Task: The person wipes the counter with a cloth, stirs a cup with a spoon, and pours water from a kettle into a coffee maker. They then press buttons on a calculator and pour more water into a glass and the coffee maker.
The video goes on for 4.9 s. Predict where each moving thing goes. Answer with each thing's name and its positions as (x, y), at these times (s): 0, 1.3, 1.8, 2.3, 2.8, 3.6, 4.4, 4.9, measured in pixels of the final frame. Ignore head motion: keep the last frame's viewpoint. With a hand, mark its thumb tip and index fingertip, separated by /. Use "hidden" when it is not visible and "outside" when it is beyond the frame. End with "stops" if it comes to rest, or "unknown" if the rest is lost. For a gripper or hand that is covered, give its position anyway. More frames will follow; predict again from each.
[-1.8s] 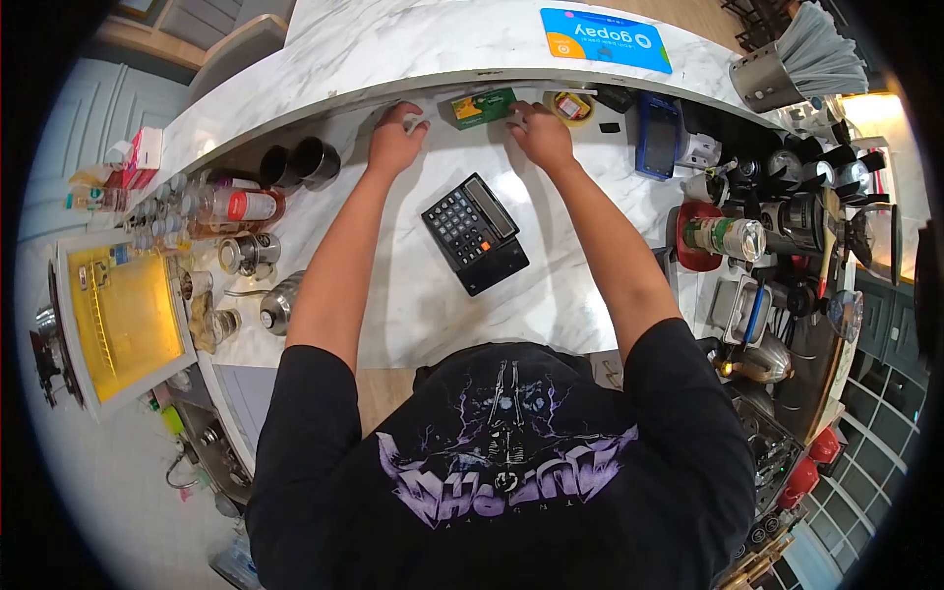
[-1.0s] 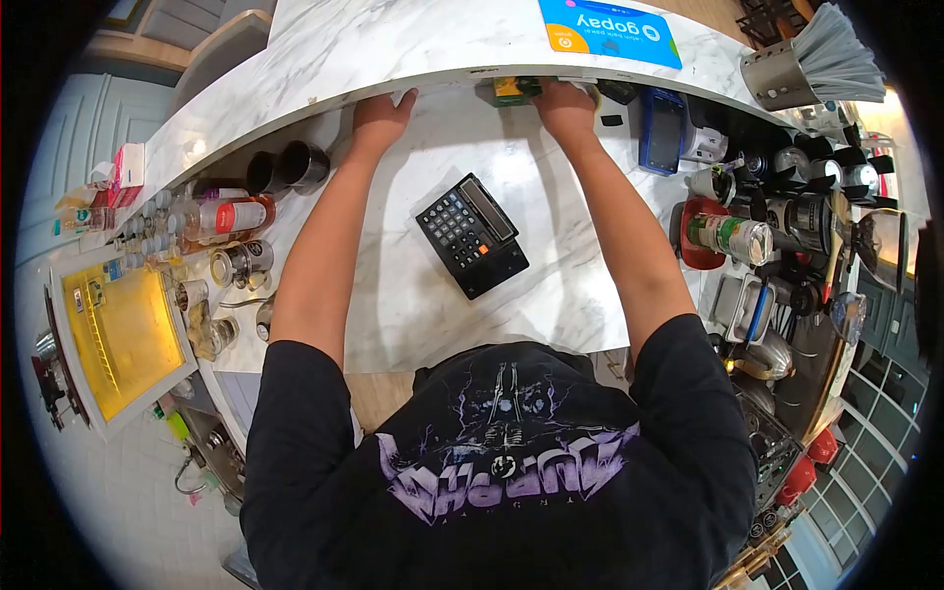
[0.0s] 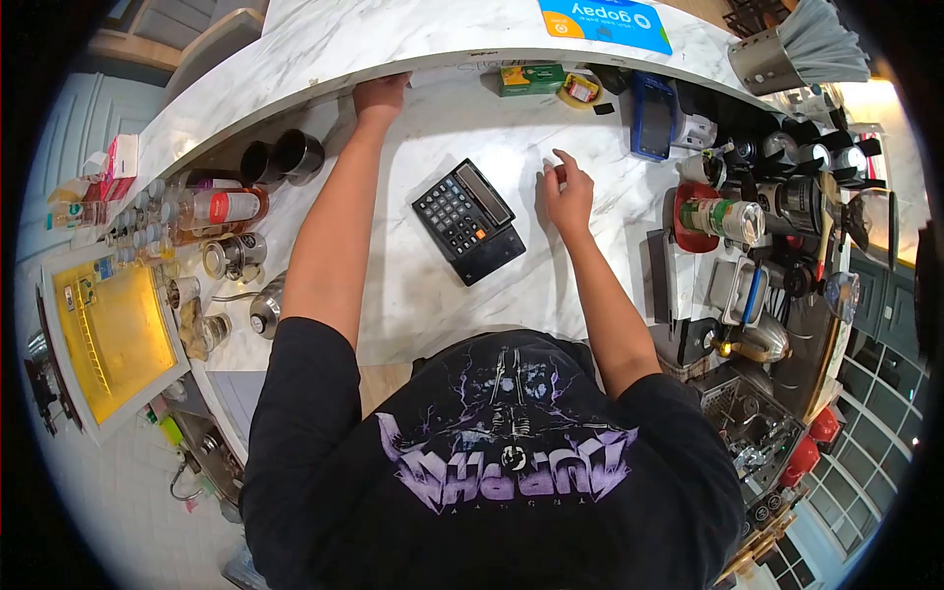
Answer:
black calculator: (462, 209) (462, 209) (462, 209) (463, 196) (462, 147) (459, 99) (471, 110) (446, 98)
flat black coffee scale: (485, 252) (485, 252) (485, 252) (479, 240) (472, 196) (461, 145) stops
left hand: (409, 71)/(396, 73) (449, 64)/(435, 60) (411, 233)/(402, 215) (422, 186)/(410, 165) (430, 135)/(420, 120) (433, 97)/(421, 82) (438, 108)/(426, 93) (432, 111)/(409, 101)
right hand: (546, 172)/(552, 154) (556, 193)/(560, 175) (510, 255)/(531, 220) (504, 246)/(510, 235) (494, 201)/(501, 196) (481, 154)/(490, 151) (495, 123)/(505, 120) (481, 98)/(487, 85)

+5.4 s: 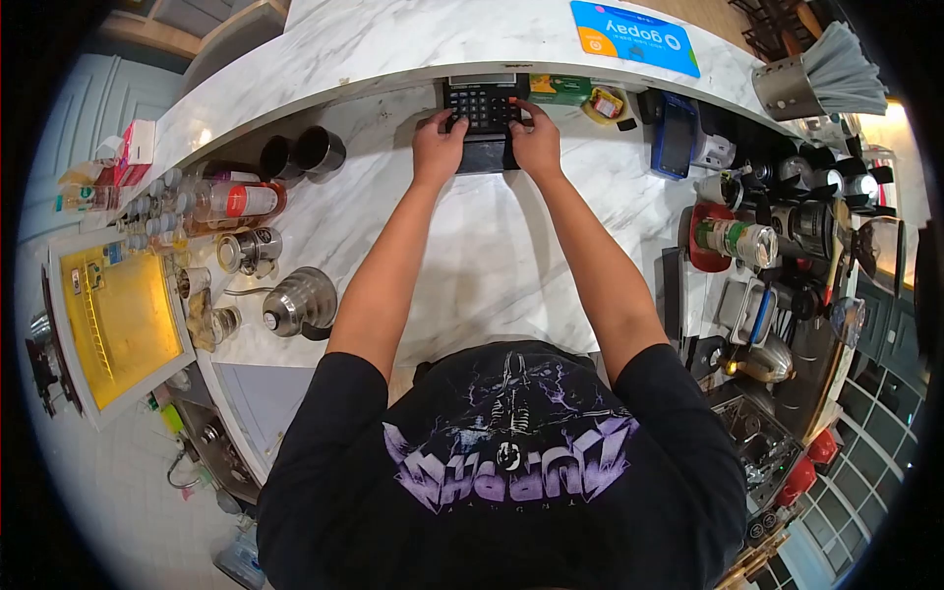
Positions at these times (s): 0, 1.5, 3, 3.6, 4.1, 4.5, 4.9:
left hand: (467, 122)/(452, 116) (415, 380)/(411, 364) (240, 373)/(236, 362) (164, 280)/(152, 258) (182, 275)/(170, 252) (177, 267)/(157, 248) (171, 274)/(145, 260)
right hand: (513, 126)/(516, 104) (503, 328)/(510, 311) (245, 385)/(241, 370) (214, 371)/(212, 355) (211, 356)/(212, 340) (206, 355)/(207, 338) (205, 354)/(205, 336)

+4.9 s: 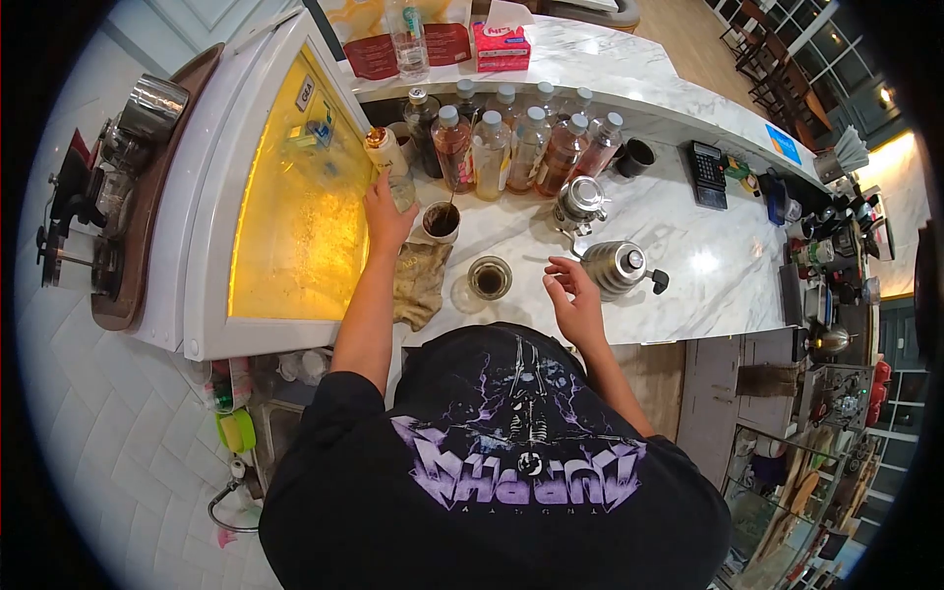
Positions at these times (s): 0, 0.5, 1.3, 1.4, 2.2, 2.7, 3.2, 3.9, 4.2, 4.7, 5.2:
clear drinking glass: (398, 190) (420, 226) (566, 309) (564, 308) (568, 310) (565, 306) (565, 306) (565, 306) (569, 306) (573, 305) (569, 286)
steel gooseneck kettle: (614, 267) (614, 267) (614, 267) (614, 267) (614, 267) (614, 267) (614, 267) (620, 291) (649, 303) (671, 286) (663, 281)
left hand: (415, 204)/(387, 167) (446, 243)/(378, 189) (573, 331)/(562, 278) (572, 328)/(561, 276) (576, 327)/(565, 281) (568, 317)/(560, 271) (546, 289)/(541, 260) (558, 300)/(556, 270) (577, 318)/(575, 283) (578, 325)/(584, 286) (570, 306)/(570, 265)
right hand: (546, 280)/(550, 259) (573, 299)/(577, 279) (669, 272)/(672, 263) (678, 269)/(679, 262) (685, 281)/(686, 270) (683, 257)/(684, 243) (631, 218)/(630, 218) (670, 282)/(658, 302) (694, 304)/(680, 323) (698, 298)/(690, 307) (698, 293)/(697, 296)

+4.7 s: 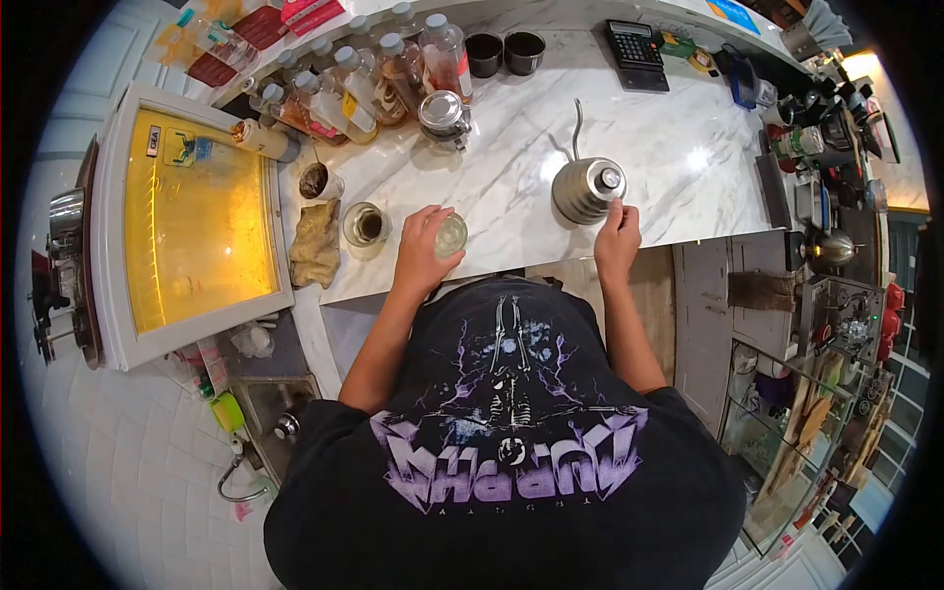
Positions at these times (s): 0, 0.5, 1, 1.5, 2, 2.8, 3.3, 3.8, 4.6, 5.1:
clear drinking glass: (447, 235) (436, 216) (418, 208) (410, 210) stops
glass mug with metal coffee dripper: (444, 119) (444, 119) (444, 119) (446, 127) (464, 178) (469, 208) (468, 209) (456, 206) (438, 212) (423, 217)
round metal dripper lid: (441, 111) (441, 111) (441, 111) (446, 117) (470, 172) (450, 202) (451, 205) (374, 246) (392, 266) (386, 268)
left hand: (460, 254)/(452, 211) (448, 236)/(434, 193) (429, 222)/(411, 177) (398, 231)/(381, 199) (395, 228)/(387, 196) (461, 233)/(476, 178) (461, 231)/(474, 174) (403, 270)/(382, 224) (410, 284)/(397, 259) (400, 286)/(388, 268)
right hand: (616, 200)/(612, 212) (612, 195)/(617, 199) (478, 147)/(482, 146) (463, 153)/(462, 160) (484, 210)/(481, 219) (488, 235)/(486, 241) (487, 235)/(486, 240) (487, 237)/(486, 240) (484, 236)/(485, 241) (482, 251)/(492, 236)

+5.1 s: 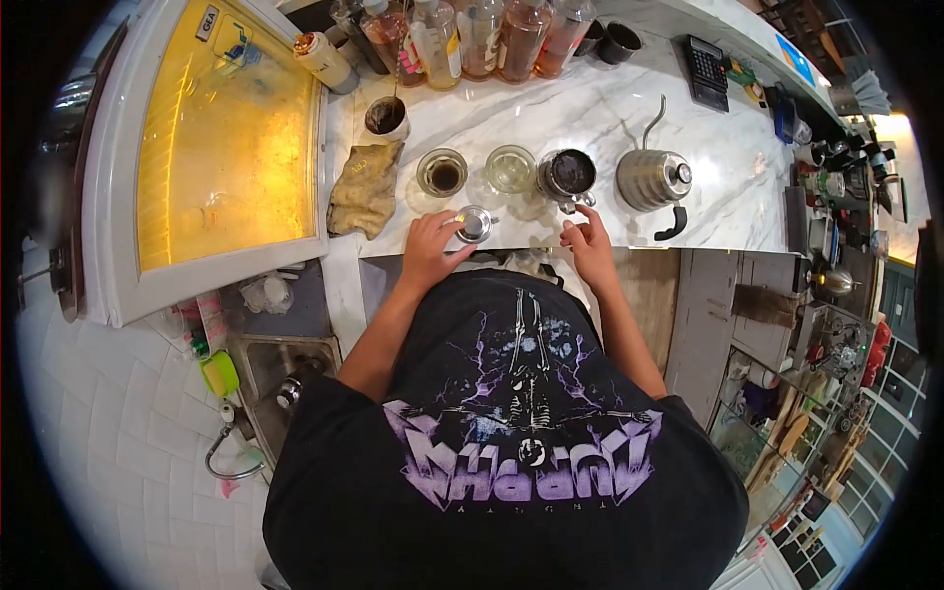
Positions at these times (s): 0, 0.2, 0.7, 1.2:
left hand: (470, 247)/(462, 225) (413, 201)/(397, 192) (405, 88)/(392, 78) (386, 80)/(381, 75)
right hand: (566, 224)/(572, 211) (589, 221)/(590, 212) (614, 156)/(617, 146) (564, 109)/(562, 100)

